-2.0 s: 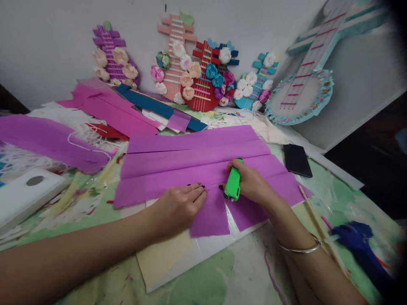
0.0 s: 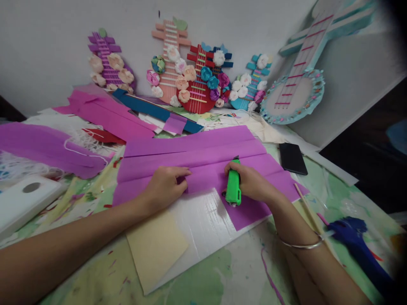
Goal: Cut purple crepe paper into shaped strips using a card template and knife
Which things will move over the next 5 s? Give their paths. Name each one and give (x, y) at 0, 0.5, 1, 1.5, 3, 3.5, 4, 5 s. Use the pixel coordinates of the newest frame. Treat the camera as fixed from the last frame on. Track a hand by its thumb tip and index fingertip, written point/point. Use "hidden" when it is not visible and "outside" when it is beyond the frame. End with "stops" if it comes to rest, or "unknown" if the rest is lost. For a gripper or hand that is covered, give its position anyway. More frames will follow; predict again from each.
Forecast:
green utility knife: (233, 185) (235, 180) (237, 173) (237, 173) (240, 169) (239, 169) (236, 173) (235, 175)
large purple crepe paper sheet: (197, 163) (201, 159) (201, 159) (202, 162) (208, 161) (209, 159) (207, 158) (203, 157)
small folded purple crepe paper piece: (200, 179) (197, 172) (198, 174) (201, 177) (210, 175) (207, 174) (195, 177) (195, 177)
left hand: (185, 179)/(194, 173) (181, 168)/(186, 157) (198, 195)/(192, 174) (194, 187)/(192, 189) (210, 181)/(205, 182) (215, 180)/(204, 178) (186, 160)/(184, 150) (178, 149)/(173, 147)
right hand: (232, 186)/(227, 177) (233, 181)/(229, 173) (230, 174)/(232, 165) (225, 173)/(232, 165) (232, 168)/(237, 160) (238, 169)/(237, 160) (228, 173)/(231, 165) (236, 175)/(230, 166)

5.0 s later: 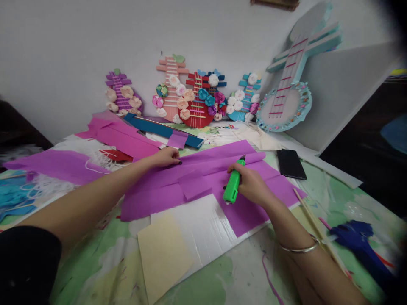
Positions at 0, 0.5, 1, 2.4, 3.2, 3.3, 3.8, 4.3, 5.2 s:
green utility knife: (233, 183) (233, 183) (232, 184) (231, 184) (248, 171) (245, 172) (242, 170) (215, 168) (215, 170)
left hand: (181, 162)/(176, 160) (177, 147)/(177, 145) (194, 178)/(191, 173) (193, 169)/(196, 169) (198, 197)/(211, 197) (196, 195)/(208, 197) (195, 196)/(204, 198) (197, 200)/(205, 199) (183, 207)/(189, 210)
right hand: (234, 184)/(228, 175) (236, 184)/(227, 175) (233, 190)/(230, 174) (232, 174)/(226, 164) (246, 164)/(245, 162) (245, 167)/(244, 163) (238, 165)/(238, 161) (209, 188)/(217, 167) (209, 189)/(217, 171)

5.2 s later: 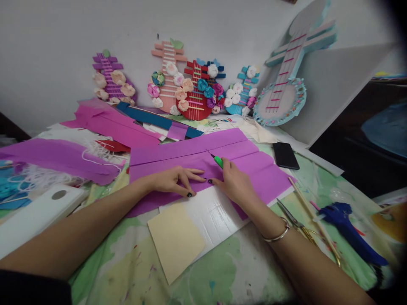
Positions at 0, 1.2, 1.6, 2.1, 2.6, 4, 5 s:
green utility knife: (218, 161) (242, 157) (241, 162) (246, 173) (245, 175) (238, 177) (240, 178)
small folded purple crepe paper piece: (196, 182) (203, 179) (203, 178) (203, 179) (204, 180) (203, 182) (203, 184)
left hand: (191, 196)/(196, 198) (200, 183)/(208, 180) (199, 182)/(208, 179) (198, 181)/(208, 181) (200, 183)/(209, 181) (199, 179)/(212, 180) (199, 179)/(211, 179)
right hand: (213, 179)/(221, 162) (240, 161)/(243, 166) (236, 169)/(244, 171) (252, 179)/(247, 172) (254, 179)/(244, 173) (251, 177)/(231, 173) (254, 180)/(232, 179)

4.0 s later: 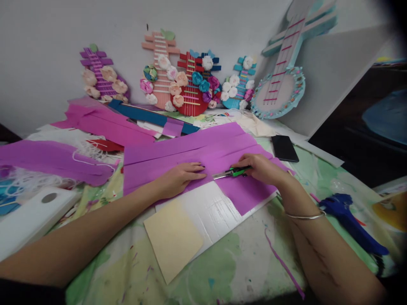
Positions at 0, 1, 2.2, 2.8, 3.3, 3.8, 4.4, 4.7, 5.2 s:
green utility knife: (236, 172) (238, 173) (232, 176) (235, 176) (230, 177) stops
right hand: (250, 171)/(229, 169) (252, 174)/(230, 174) (246, 177)/(226, 178) (248, 177)/(227, 175) (244, 178)/(222, 177) (242, 178)/(223, 178) stops

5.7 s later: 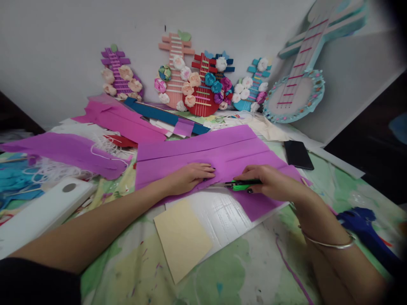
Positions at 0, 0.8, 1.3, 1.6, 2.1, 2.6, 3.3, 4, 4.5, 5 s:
green utility knife: (241, 185) (241, 186) (235, 188) (239, 188) (245, 182) (252, 165) (246, 167) (248, 167) (247, 168) (248, 165)
small folded purple crepe paper piece: (208, 181) (208, 180) (208, 180) (208, 180) (206, 176) (206, 174) (205, 175) (210, 160) (189, 129) (186, 127)
left hand: (206, 178)/(219, 178) (207, 177)/(219, 178) (206, 177)/(219, 178) (205, 177)/(218, 177) (202, 171)/(213, 166) (205, 183)/(215, 171) (209, 185)/(211, 176) (206, 167)/(210, 170) (189, 118)/(186, 119) (179, 115)/(175, 114)
right hand: (252, 189)/(233, 187) (251, 190)/(232, 188) (243, 192)/(226, 190) (252, 193)/(231, 192) (255, 187)/(236, 181) (259, 170)/(251, 164) (256, 175)/(247, 169) (258, 174)/(248, 171) stops

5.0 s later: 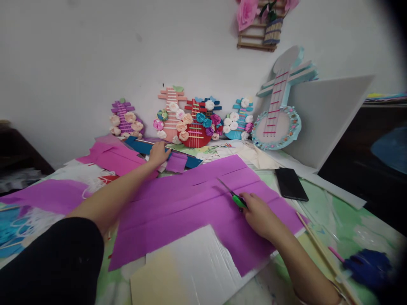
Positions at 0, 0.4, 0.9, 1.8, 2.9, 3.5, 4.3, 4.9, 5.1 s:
green utility knife: (237, 200) (251, 211) (258, 206) (260, 208) (261, 205) (261, 205) (257, 206) stops
large purple crepe paper sheet: (203, 199) (200, 202) (188, 205) (202, 197) (202, 200) (201, 199) (205, 206) (194, 204) (191, 202)
left hand: (172, 151)/(168, 150) (160, 186)/(151, 183) (148, 183)/(139, 179) (209, 226)/(220, 228) (226, 234)/(230, 233) (218, 229)/(230, 229) (194, 226)/(204, 207) (165, 187)/(157, 185) (161, 179)/(156, 180)
right hand: (247, 208)/(238, 204) (239, 198)/(237, 192) (249, 184)/(250, 188) (254, 194)/(254, 187) (255, 194)/(257, 185) (256, 194)/(258, 186) (250, 197)/(252, 188) stops

